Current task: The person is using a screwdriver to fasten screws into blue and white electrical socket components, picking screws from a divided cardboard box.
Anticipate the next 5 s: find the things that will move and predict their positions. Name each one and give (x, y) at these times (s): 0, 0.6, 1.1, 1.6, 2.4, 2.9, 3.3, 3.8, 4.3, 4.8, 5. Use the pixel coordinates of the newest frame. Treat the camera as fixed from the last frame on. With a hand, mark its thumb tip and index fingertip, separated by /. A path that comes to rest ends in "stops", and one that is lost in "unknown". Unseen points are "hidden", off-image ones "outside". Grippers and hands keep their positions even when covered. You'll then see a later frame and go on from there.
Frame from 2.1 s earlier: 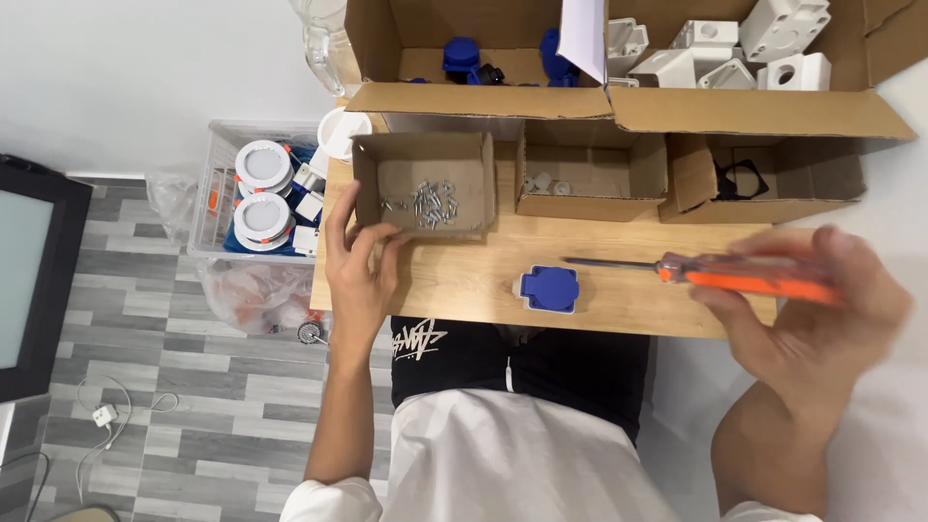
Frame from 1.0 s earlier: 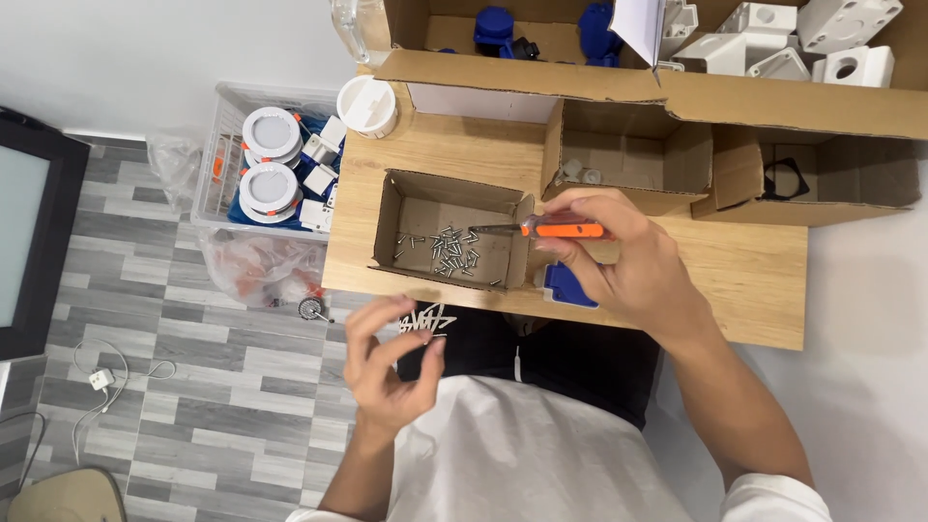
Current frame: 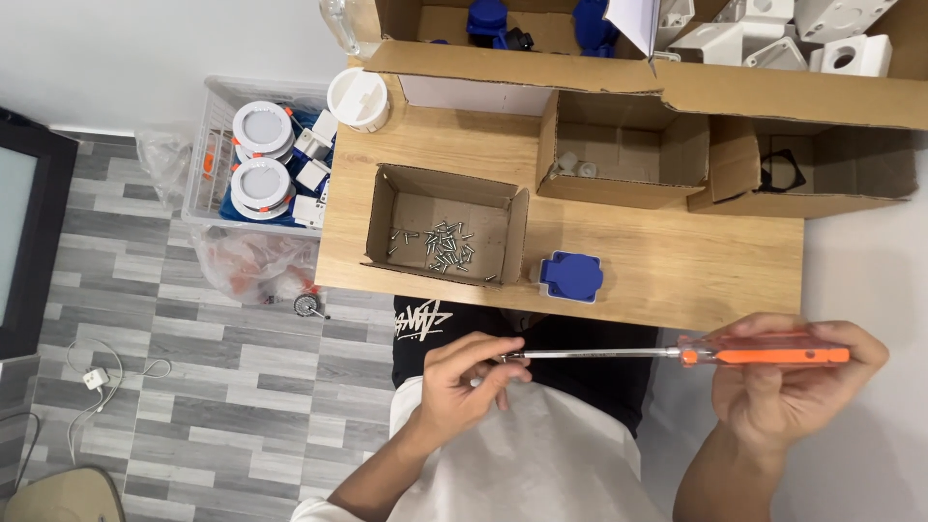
orange-handled screwdriver: (693, 354) (694, 361) (671, 370) (821, 322) (718, 246) (708, 266) (716, 293) (697, 264) (730, 265) (733, 230) (758, 229)
blue and white electrical socket: (571, 277) (571, 277) (571, 277) (571, 277) (578, 286) (581, 295) (581, 293) (581, 293) (584, 278) (585, 272) (588, 272)
small silver screw: (500, 358) (517, 347) (537, 350) (621, 306) hidden hidden hidden hidden hidden hidden hidden
left hand: (519, 369)/(520, 343) (522, 355)/(510, 353) (536, 354)/(532, 359) (607, 360)/(591, 327) (621, 311)/(600, 261) (620, 334)/(606, 274) (609, 336)/(605, 278) (609, 339)/(603, 276) (611, 320)/(609, 261) (613, 306)/(612, 245) (620, 306)/(617, 248)
right hand: (765, 361)/(819, 335) (752, 378)/(816, 361) (711, 395)/(763, 379) (898, 322)/(867, 279) (722, 243)/(739, 166) (634, 241)/(715, 183) (737, 282)/(733, 178) (648, 222)/(729, 162) (763, 260)/(719, 171) (654, 246)/(728, 182) (734, 225)/(728, 154)

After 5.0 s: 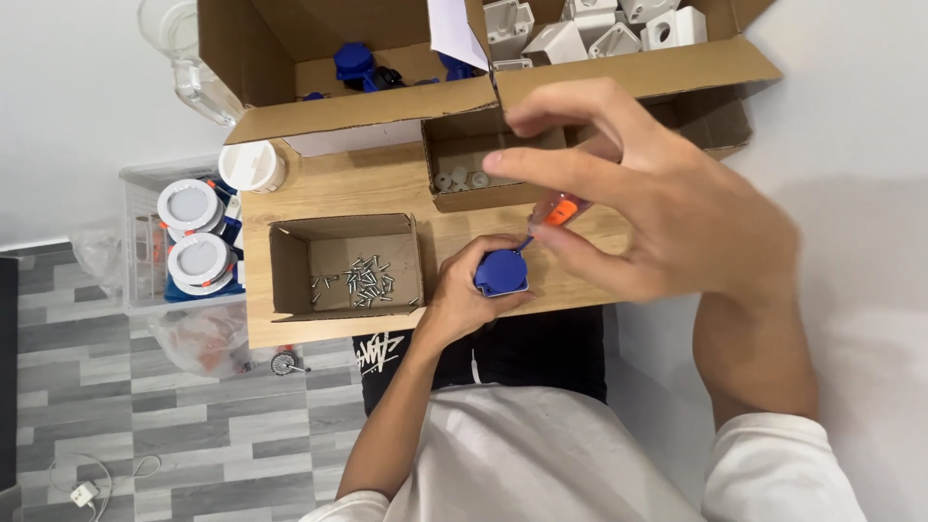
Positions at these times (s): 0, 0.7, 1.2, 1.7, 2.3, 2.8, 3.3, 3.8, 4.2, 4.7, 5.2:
orange-handled screwdriver: (548, 218) (547, 213) (547, 229) (545, 215) (547, 208) (547, 198) (538, 206) (540, 209) (546, 213) (556, 219) (539, 211)
right hand: (538, 216)/(494, 164) (489, 243)/(536, 162) (577, 240)/(528, 178) (489, 240)/(538, 170) (518, 225)/(524, 169) (550, 228)/(498, 165) (479, 208)/(519, 170) (571, 207)/(515, 183) (499, 213)/(518, 174) (570, 231)/(524, 210) (530, 227)/(559, 171)

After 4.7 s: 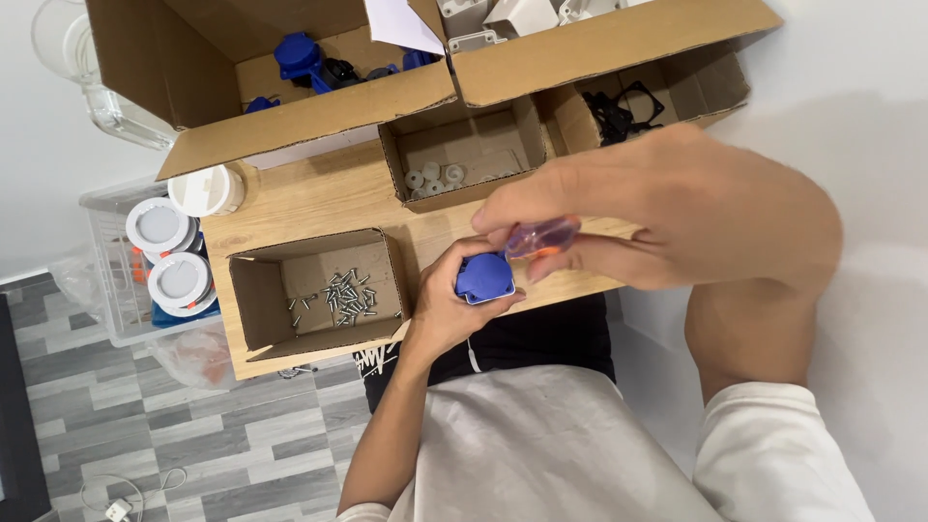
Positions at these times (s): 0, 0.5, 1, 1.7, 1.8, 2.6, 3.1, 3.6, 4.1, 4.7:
orange-handled screwdriver: (528, 244) (510, 228) (532, 251) (394, 262) (400, 258) (609, 332) (588, 334) (581, 331) (575, 330) (644, 347)
blue and white electrical socket: (484, 277) (485, 277) (492, 277) (460, 282) stops
small silver screw: hidden hidden hidden (308, 281) (300, 280) (428, 380) (412, 388) (409, 379) (411, 373) (473, 379)
left hand: (523, 297)/(493, 253) (522, 288)/(489, 244) (522, 295)/(494, 252) (502, 289)/(456, 250) (507, 292)/(459, 252) (404, 424)/(375, 395) (411, 395)/(398, 384) (412, 386)/(400, 378) (407, 378)/(407, 375) (412, 396)/(400, 368)
right hand: (545, 256)/(490, 236) (502, 246)/(528, 179) (563, 285)/(536, 210) (416, 276)/(429, 268) (431, 273)/(443, 253) (695, 335)/(685, 288) (653, 331)/(669, 295) (641, 335)/(671, 297) (628, 335)/(664, 309) (736, 356)/(699, 311)

